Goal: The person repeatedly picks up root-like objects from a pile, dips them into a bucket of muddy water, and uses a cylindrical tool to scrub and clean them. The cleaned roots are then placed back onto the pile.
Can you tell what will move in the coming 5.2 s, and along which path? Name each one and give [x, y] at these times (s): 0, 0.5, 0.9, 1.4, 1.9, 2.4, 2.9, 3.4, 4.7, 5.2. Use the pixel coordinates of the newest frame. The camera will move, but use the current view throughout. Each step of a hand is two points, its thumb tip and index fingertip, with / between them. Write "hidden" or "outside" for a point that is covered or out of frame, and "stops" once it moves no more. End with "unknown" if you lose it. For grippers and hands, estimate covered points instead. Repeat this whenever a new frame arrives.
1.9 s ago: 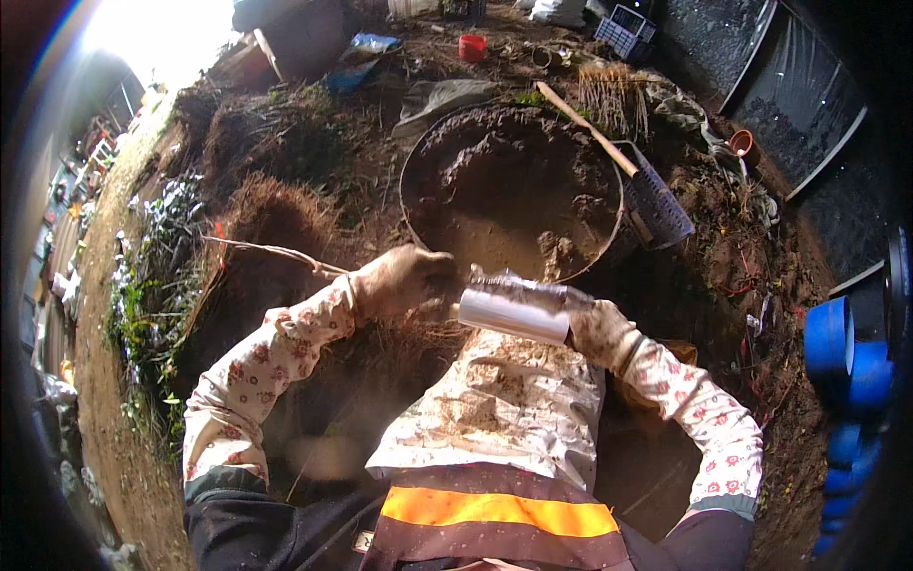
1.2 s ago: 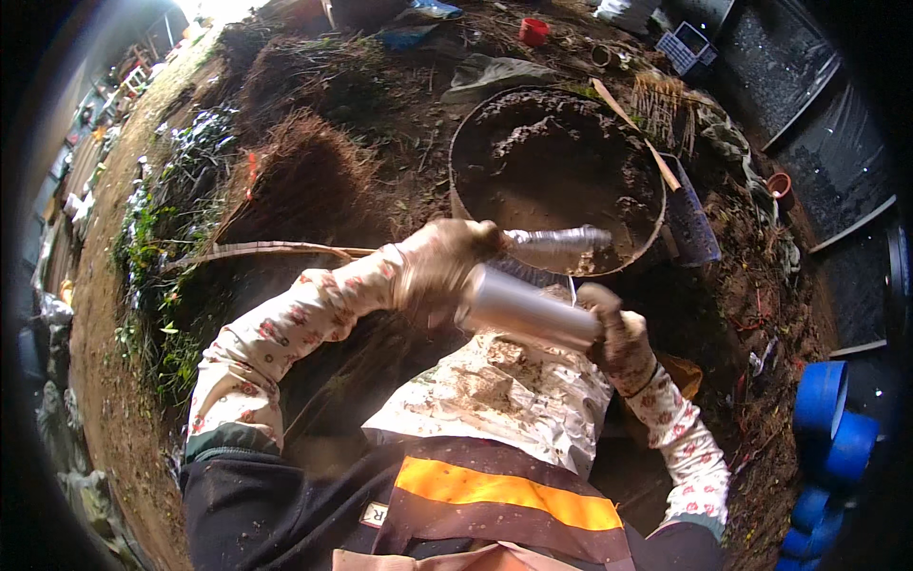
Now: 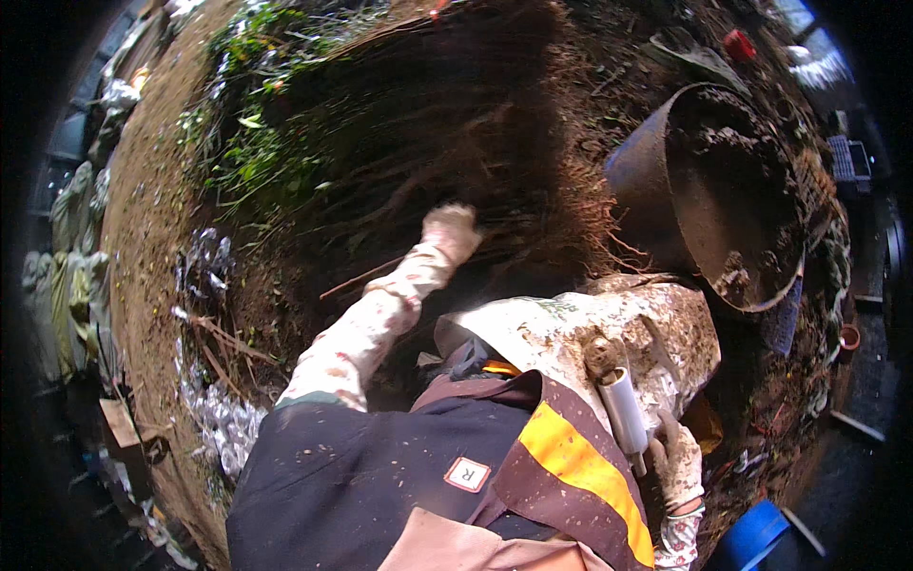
plastic film roll on a stick: [623, 411] [623, 411] [623, 411] [623, 411] [623, 411] [623, 411] [623, 411] [623, 411] [591, 389] [619, 382]
bare-root sapling bundle: hidden [426, 176] [416, 167] [493, 226] [536, 244] [607, 208] [630, 227] [692, 234] [657, 234] [666, 246]
left hand: [477, 233]/[467, 220] [417, 189]/[408, 171] [386, 183]/[398, 180] [453, 224]/[462, 228] [490, 254]/[494, 260] [578, 219]/[580, 207] [606, 255]/[619, 230] [679, 245]/[670, 224] [642, 242]/[649, 236] [667, 254]/[657, 261]
right hand: [654, 442]/[661, 415] [662, 430]/[668, 408] [537, 230]/[537, 196] [554, 183]/[540, 190] [572, 182]/[548, 195] [607, 212]/[585, 207] [624, 231]/[609, 233] [723, 240]/[702, 232] [607, 441]/[626, 408] [627, 429]/[645, 397]

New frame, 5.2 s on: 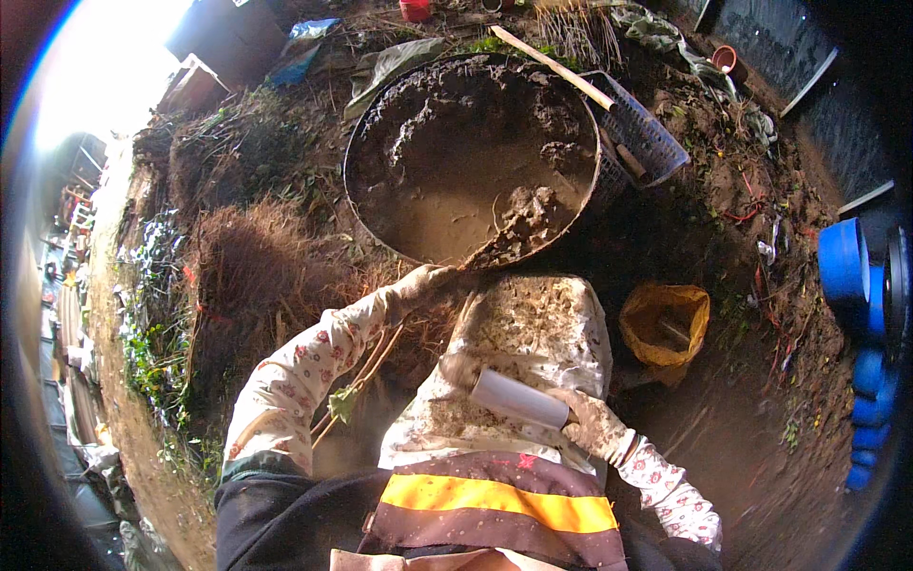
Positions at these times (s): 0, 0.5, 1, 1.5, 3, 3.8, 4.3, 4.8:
plastic film roll on a stick: [521, 400] [465, 214] [480, 125] [460, 125] [484, 309] [492, 297] [342, 402] [521, 412]
bare-root sapling bundle: [454, 270] [425, 246] [409, 224] [388, 195] [388, 263] [385, 277] [498, 294] [228, 548]
left hand: [458, 276]/[464, 284] [430, 230]/[445, 244] [411, 237]/[413, 233] [391, 209]/[397, 193] [384, 281]/[389, 267] [394, 287]/[406, 267] [389, 325]/[392, 318] [238, 552]/[232, 545]
right hand: [562, 425]/[552, 390] [489, 275]/[475, 288] [535, 125]/[513, 129] [522, 114]/[501, 115] [543, 276]/[530, 254] [563, 297]/[552, 266] [429, 405]/[410, 363] [549, 383]/[534, 356]

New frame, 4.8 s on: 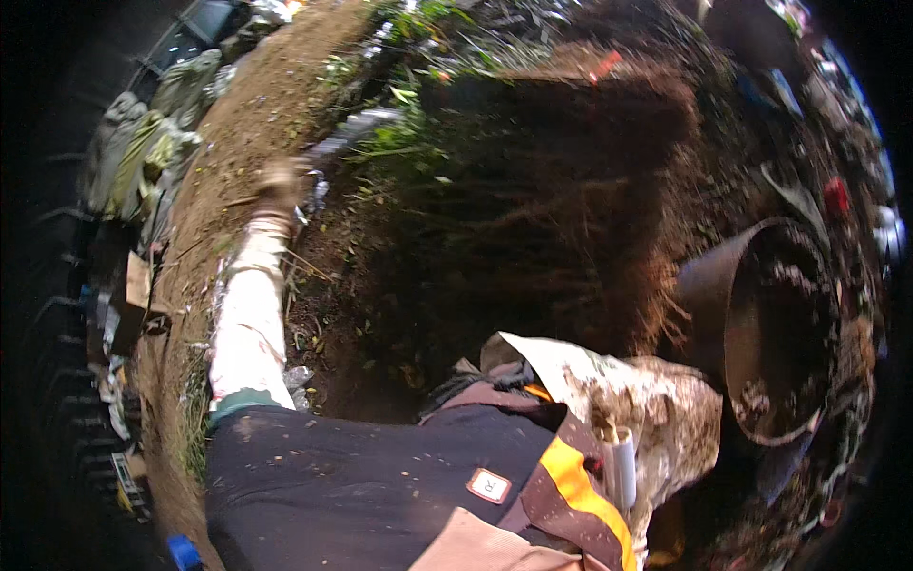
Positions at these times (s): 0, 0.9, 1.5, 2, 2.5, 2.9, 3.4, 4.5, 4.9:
bare-root sapling bundle: hidden hidden hidden [572, 246] [595, 196] [616, 211] [627, 224] [603, 197] [636, 258]
left hand: [301, 179]/[305, 168] [558, 268]/[557, 263] [579, 285]/[575, 276] [566, 251]/[569, 243] [579, 211]/[586, 213] [600, 214]/[604, 214] [605, 228]/[618, 213] [574, 218]/[581, 225] [608, 279]/[618, 274]
right hand: [640, 475]/[661, 454] [609, 508]/[622, 492] [606, 506]/[623, 494] [599, 530]/[632, 504] [648, 343]/[671, 313] [613, 221]/[624, 218] [617, 238]/[624, 246] [624, 209]/[622, 192] [680, 265]/[662, 265]

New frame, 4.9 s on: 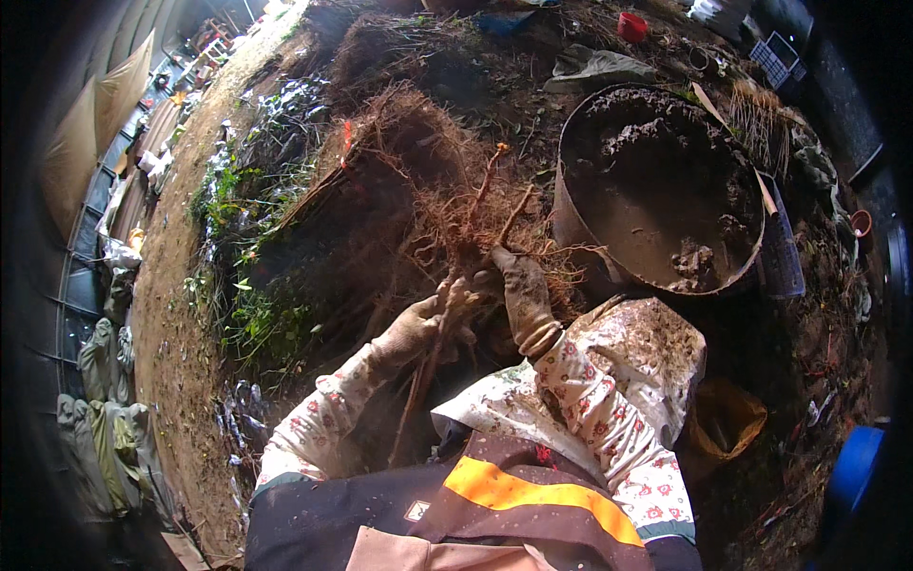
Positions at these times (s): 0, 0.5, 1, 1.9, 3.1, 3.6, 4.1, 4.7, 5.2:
plastic film roll on a stick: [597, 429] [597, 429] [597, 429] [597, 429] [597, 429] [602, 431] [592, 417] [647, 205] [640, 194]
bare-root sapling bundle: [456, 278] [482, 308] [489, 333] [547, 316] [611, 213] [596, 227] [586, 242] [603, 222] [598, 217]
left hand: [451, 314]/[463, 298] [470, 335]/[485, 335] [465, 343]/[491, 349] [523, 349]/[523, 338] [594, 222]/[608, 216] [575, 236]/[577, 233] [569, 252]/[585, 251] [625, 225]/[629, 217] [609, 232]/[600, 224]
right hand: [491, 249]/[480, 263] [508, 271]/[501, 265] [549, 297]/[528, 269] [551, 272]/[576, 302] [657, 256]/[651, 253] [642, 459]/[653, 439] [619, 454]/[623, 422] [650, 264]/[645, 263] [647, 245]/[664, 233]

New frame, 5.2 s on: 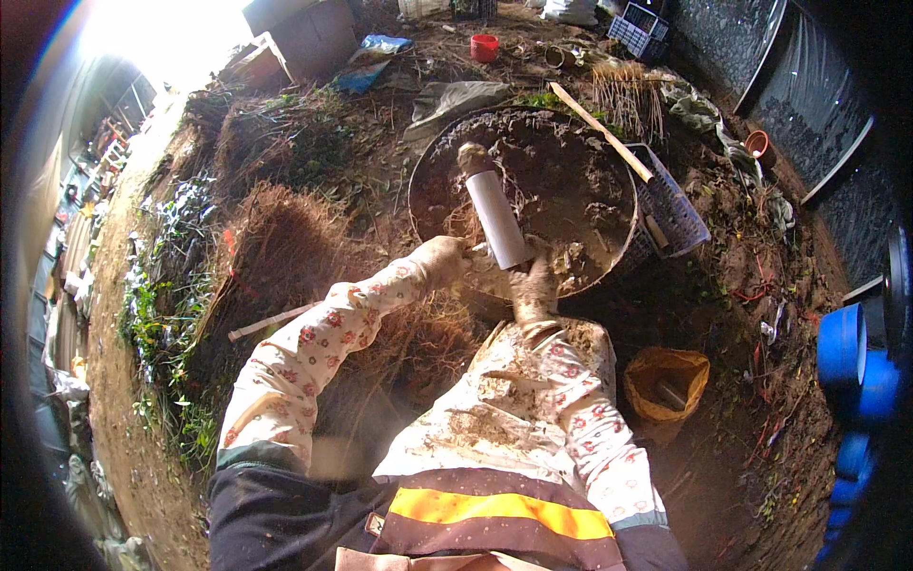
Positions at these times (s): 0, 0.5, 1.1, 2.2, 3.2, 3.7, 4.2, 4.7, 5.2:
plastic film roll on a stick: [496, 220] [565, 198] [522, 169] [511, 237] [536, 225] [511, 322] [477, 366] [394, 359] [505, 455]
bare-root sapling bundle: [464, 254] [457, 180] [474, 198] [445, 258] [430, 291] [390, 276] [427, 302] [497, 330] [200, 479]
left hand: [476, 265]/[469, 260] [445, 186]/[459, 171] [479, 197]/[493, 186] [451, 247]/[460, 234] [417, 302]/[429, 282] [390, 292]/[393, 285] [425, 319]/[418, 310] [479, 360]/[481, 344] [208, 482]/[205, 477]
right hand: [517, 264]/[532, 246] [606, 201]/[606, 194] [552, 173]/[546, 169] [555, 234]/[547, 218] [575, 263]/[567, 241] [558, 303]/[565, 298] [534, 329]/[526, 311] [456, 396]/[447, 362] [569, 439]/[569, 418]

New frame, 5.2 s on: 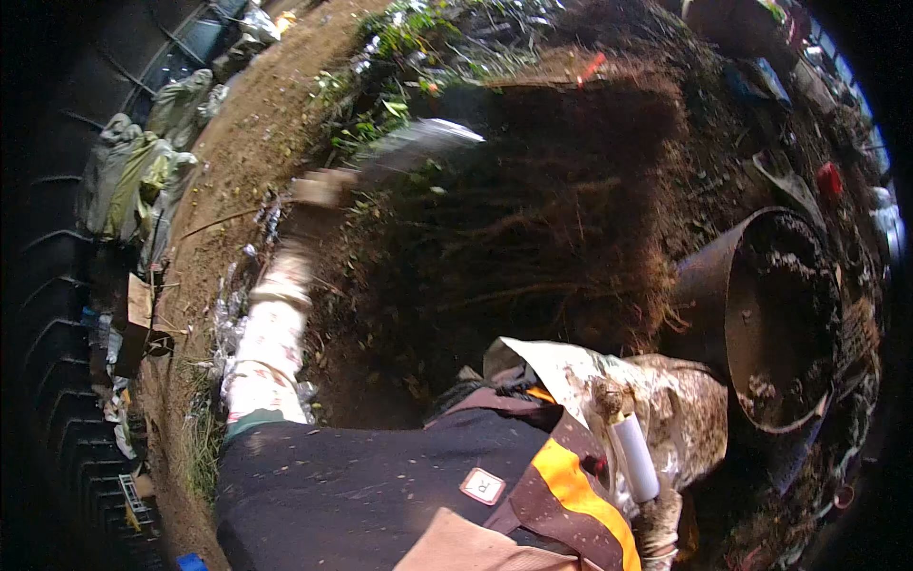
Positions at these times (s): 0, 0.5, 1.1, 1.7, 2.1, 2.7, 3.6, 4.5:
bare-root sapling bundle: hidden hidden [561, 235] [615, 217] [651, 244] [664, 256] [655, 286] [646, 280]
left hand: [354, 189]/[356, 183] [551, 280]/[553, 268] [549, 246]/[555, 236] [607, 184]/[609, 189] [637, 250]/[647, 244] [653, 237]/[659, 233] [628, 297]/[641, 288] [634, 281]/[631, 288]
right hand: [640, 487]/[650, 473] [654, 498]/[673, 480] [689, 450]/[698, 441] [679, 251]/[669, 254] [652, 240]/[649, 237] [692, 252]/[678, 260] [681, 276]/[674, 271] [754, 301]/[753, 289]

